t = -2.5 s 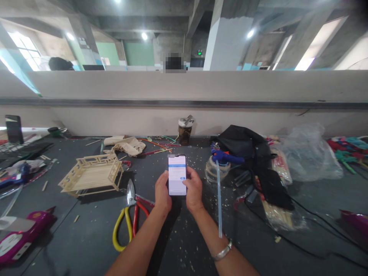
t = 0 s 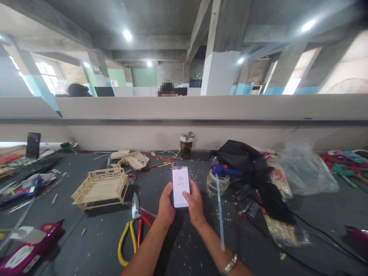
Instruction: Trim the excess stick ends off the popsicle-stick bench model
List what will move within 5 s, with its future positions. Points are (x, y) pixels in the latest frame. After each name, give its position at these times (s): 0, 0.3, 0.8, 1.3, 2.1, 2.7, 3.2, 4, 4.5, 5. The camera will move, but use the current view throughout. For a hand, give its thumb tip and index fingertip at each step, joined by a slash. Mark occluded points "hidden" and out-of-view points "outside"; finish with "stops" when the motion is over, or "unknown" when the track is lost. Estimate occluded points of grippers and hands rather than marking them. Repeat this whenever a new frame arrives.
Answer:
right hand: (184, 193)/(186, 180) (184, 191)/(187, 180) (187, 188)/(188, 179) (188, 188)/(187, 179) (189, 188)/(187, 179) (183, 201)/(182, 178) stops

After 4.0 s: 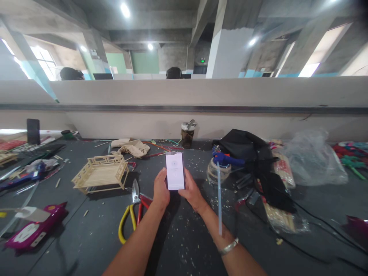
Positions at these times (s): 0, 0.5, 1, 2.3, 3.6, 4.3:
smartphone with lit screen: (175, 171) (175, 171) (176, 172) (179, 173) (169, 195) (168, 195)
left hand: (168, 169)/(171, 170) (168, 169)/(172, 170) (170, 170)/(173, 170) (169, 168)/(181, 171) (156, 193)/(172, 189) (157, 197)/(174, 190)

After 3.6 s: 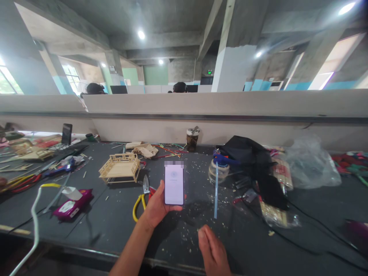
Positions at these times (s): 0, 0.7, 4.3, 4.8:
right hand: (198, 233)/(196, 241) (190, 236)/(190, 229) unknown

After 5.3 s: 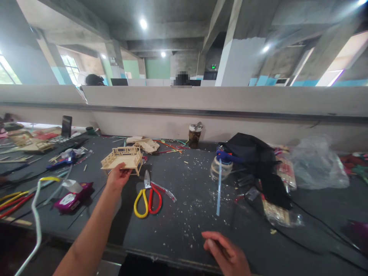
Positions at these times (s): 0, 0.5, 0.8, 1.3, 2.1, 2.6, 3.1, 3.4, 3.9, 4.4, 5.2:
popsicle-stick bench model: (122, 160) (154, 161) (158, 166) (155, 169) (131, 161) (147, 162) (145, 161) (145, 163) (164, 170) (168, 173) (170, 172)
scissors with yellow and red handles: (148, 193) (148, 193) (148, 193) (148, 193) (148, 193) (166, 203) (188, 215) (202, 223) (216, 222) (210, 215) (214, 211)
left hand: (126, 165)/(124, 159) (160, 174)/(153, 165) (166, 179)/(156, 166) (163, 181)/(154, 169) (141, 172)/(134, 163) (157, 174)/(148, 164) (155, 172)/(146, 162) (153, 174)/(144, 163) (166, 182)/(162, 171) (171, 185)/(168, 178) (173, 184)/(171, 175)
right hand: (209, 242)/(204, 239) (213, 243)/(206, 238) (247, 243)/(240, 233) (293, 217)/(288, 212) (228, 215)/(221, 209) unknown

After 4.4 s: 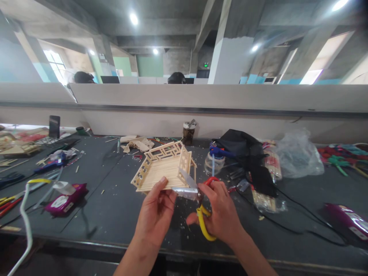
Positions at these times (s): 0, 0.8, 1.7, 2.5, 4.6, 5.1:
popsicle-stick bench model: (163, 169) (165, 168) (164, 179) (171, 207) hidden hidden
scissors with yellow and red handles: (201, 202) (204, 199) (212, 192) (229, 200) (242, 229) (243, 230)
left hand: (166, 180)/(163, 173) (168, 180)/(165, 170) (167, 190)/(157, 171) (168, 200)/(169, 191) unknown
right hand: (189, 214)/(197, 185) (195, 203)/(198, 187) (202, 191)/(205, 178) (217, 203)/(215, 184) (234, 231)/(224, 215) (236, 231)/(226, 216)

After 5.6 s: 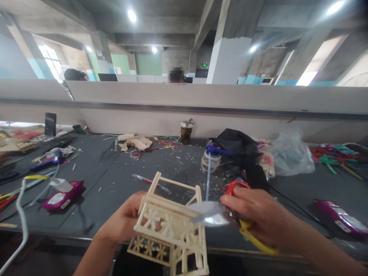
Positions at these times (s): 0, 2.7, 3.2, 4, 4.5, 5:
popsicle-stick bench model: (171, 225) (149, 168) (147, 168) (146, 170) (151, 172) (159, 178)
scissors with yellow and red handles: (235, 216) hidden hidden (200, 221) (188, 225) (188, 225)
left hand: (162, 226)/(157, 231) (141, 172)/(142, 162) (140, 173)/(140, 161) (138, 173)/(139, 162) (144, 173)/(145, 163) (151, 178)/(154, 167)

